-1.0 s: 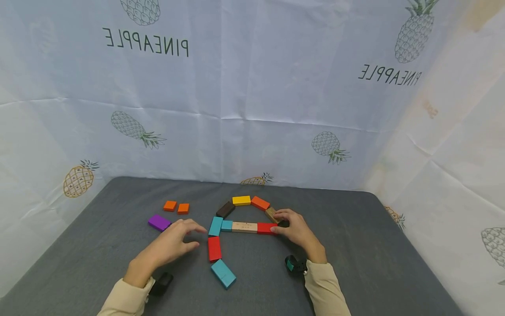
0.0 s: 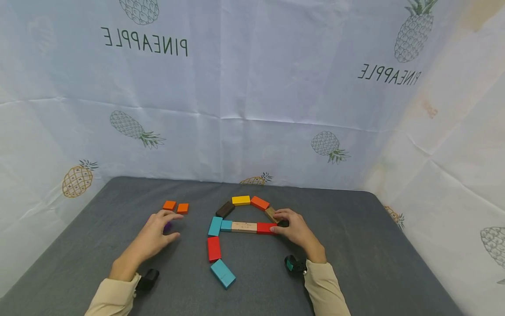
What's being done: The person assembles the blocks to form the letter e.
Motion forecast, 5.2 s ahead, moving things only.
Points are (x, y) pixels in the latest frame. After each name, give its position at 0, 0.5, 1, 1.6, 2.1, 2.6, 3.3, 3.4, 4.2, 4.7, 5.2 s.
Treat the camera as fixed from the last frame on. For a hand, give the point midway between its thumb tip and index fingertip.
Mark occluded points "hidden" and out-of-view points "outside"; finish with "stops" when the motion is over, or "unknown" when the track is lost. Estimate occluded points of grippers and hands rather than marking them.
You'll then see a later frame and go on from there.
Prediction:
purple rectangular block: (167, 226) (167, 226) (165, 226) (167, 233) (172, 236) (181, 233) (196, 237) (197, 238) (218, 251) (230, 260) (242, 272)
left hand: (179, 230) (172, 228) (169, 232) (171, 238) (173, 241) (182, 239) (198, 244) (200, 245) (220, 256) (233, 265) (244, 279)

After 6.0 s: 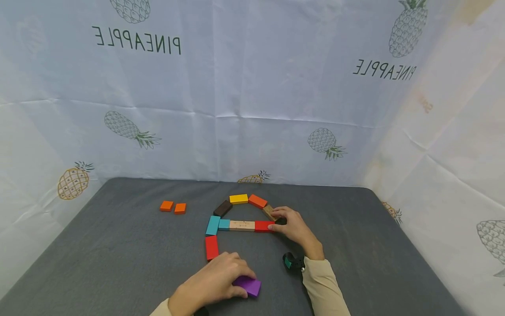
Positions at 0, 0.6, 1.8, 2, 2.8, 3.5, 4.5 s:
left hand: (252, 294) (238, 285) (239, 292) (238, 294) (238, 290) (211, 243) (180, 214)

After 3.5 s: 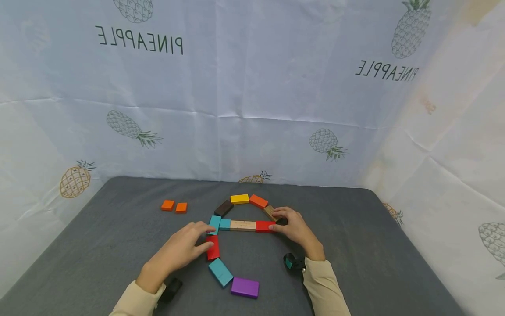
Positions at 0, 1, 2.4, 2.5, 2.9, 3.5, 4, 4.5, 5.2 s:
small orange square block: (181, 207) (181, 208) (196, 222) (200, 225) (216, 235) (244, 258) (255, 272) (265, 285) (265, 290)
left hand: (212, 243) (182, 213) (195, 229) (198, 232) (215, 243) (243, 267) (256, 282) (267, 295) (268, 301)

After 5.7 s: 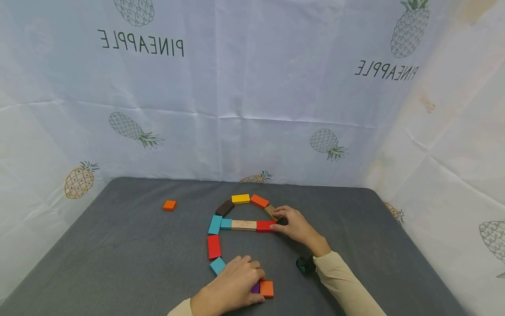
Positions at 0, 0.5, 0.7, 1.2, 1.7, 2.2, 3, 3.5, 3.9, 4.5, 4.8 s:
small orange square block: (170, 205) (170, 205) (170, 205) (170, 205) (170, 205) (170, 205) (170, 205) (170, 205) (171, 206) (176, 212) (183, 212)
left hand: (264, 299) (264, 300) (263, 299) (264, 296) (236, 252) (212, 233) (184, 215) (175, 209) (174, 211) (177, 215) (185, 215)

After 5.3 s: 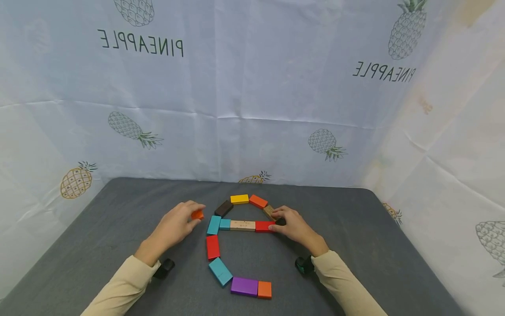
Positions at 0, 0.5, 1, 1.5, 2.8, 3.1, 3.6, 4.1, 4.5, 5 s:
small orange square block: (197, 214) (211, 222) (225, 233) (244, 250) (283, 287) (281, 291) stops
left hand: (199, 218) (214, 225) (229, 237) (249, 255) (288, 298) (286, 302) (285, 303) (276, 290) (267, 285) (280, 301)

